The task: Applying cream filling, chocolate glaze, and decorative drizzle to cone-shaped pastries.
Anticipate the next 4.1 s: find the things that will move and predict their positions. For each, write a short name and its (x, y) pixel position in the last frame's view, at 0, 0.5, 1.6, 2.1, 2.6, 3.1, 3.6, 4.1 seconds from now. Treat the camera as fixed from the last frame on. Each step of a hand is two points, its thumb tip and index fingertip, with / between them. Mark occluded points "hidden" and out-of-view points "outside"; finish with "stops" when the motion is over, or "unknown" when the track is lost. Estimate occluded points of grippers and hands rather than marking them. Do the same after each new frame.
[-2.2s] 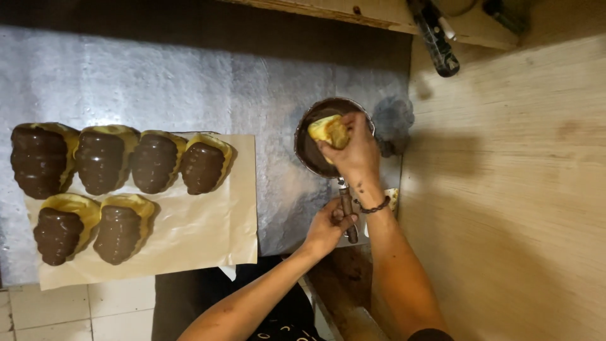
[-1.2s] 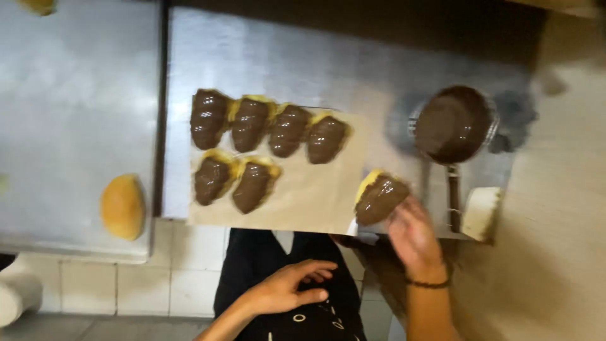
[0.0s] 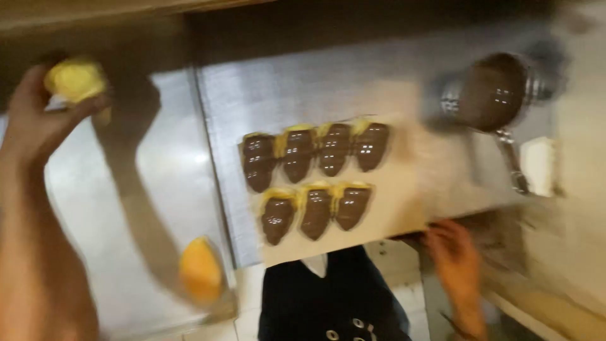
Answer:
chocolate-glazed cone pastry: (76, 82) (389, 167) (415, 82) (417, 83) (444, 76) (426, 83) (418, 139) (355, 152)
saucepan of chocolate glaze: (492, 93) (492, 93) (428, 75) (429, 80) (425, 82) (422, 77) (401, 90) (435, 73)
left hand: (104, 110)/(79, 67) (441, 191)/(433, 127) (456, 168)/(444, 146) (458, 171)/(446, 152) (455, 170)/(447, 152) (455, 167)/(447, 148) (437, 194)/(431, 187) (356, 269)/(354, 238)
right hand: (431, 237)/(438, 217) (426, 198)/(447, 141) (427, 79)/(454, 47) (407, 100)/(425, 72) (432, 84)/(442, 78) (414, 91)/(425, 87) (407, 130)/(397, 124) (356, 160)/(358, 146)

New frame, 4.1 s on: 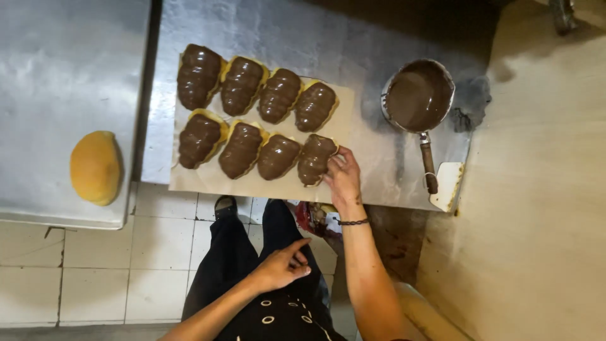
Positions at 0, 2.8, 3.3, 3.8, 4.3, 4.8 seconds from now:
parchment sheet with glazed pastries: (260, 133) (260, 133) (260, 133) (237, 152) (242, 147) (244, 147)
white piping bag: hidden outside outside (329, 239) (314, 218) (380, 205)
left hand: (307, 273)/(308, 242) outside outside (242, 230)/(250, 220) (269, 203)/(265, 202) (130, 157)/(122, 140)

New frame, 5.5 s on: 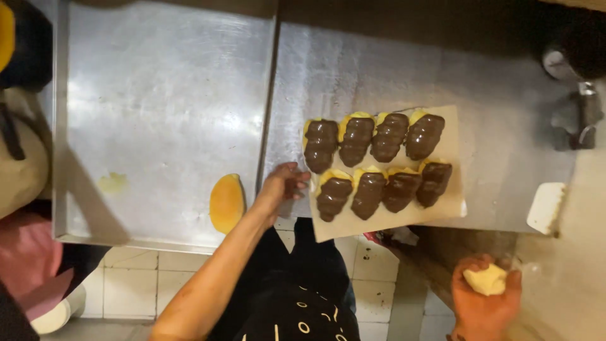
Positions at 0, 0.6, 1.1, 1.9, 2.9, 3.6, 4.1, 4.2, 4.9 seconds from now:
parchment sheet with glazed pastries: (383, 170) (428, 97) stops
white piping bag: (487, 279) (418, 106) (379, 115) (388, 105) (440, 135) (447, 153) (438, 154) (456, 150) (445, 88)
left hand: (292, 174)/(298, 164) (299, 184)/(306, 170) (299, 189)/(305, 176) (303, 187)/(310, 172) (318, 188)/(327, 173) (323, 189)/(333, 175) (326, 183)/(336, 171) (326, 184)/(334, 172) (317, 192)/(326, 177)
right hand: (514, 270)/(508, 265) (433, 89)/(436, 90) (365, 88)/(394, 98) (384, 85)/(388, 96) (438, 113)/(443, 133) (424, 144)/(427, 157) (443, 144)/(443, 149) (478, 142)/(477, 141) (479, 75)/(451, 74)

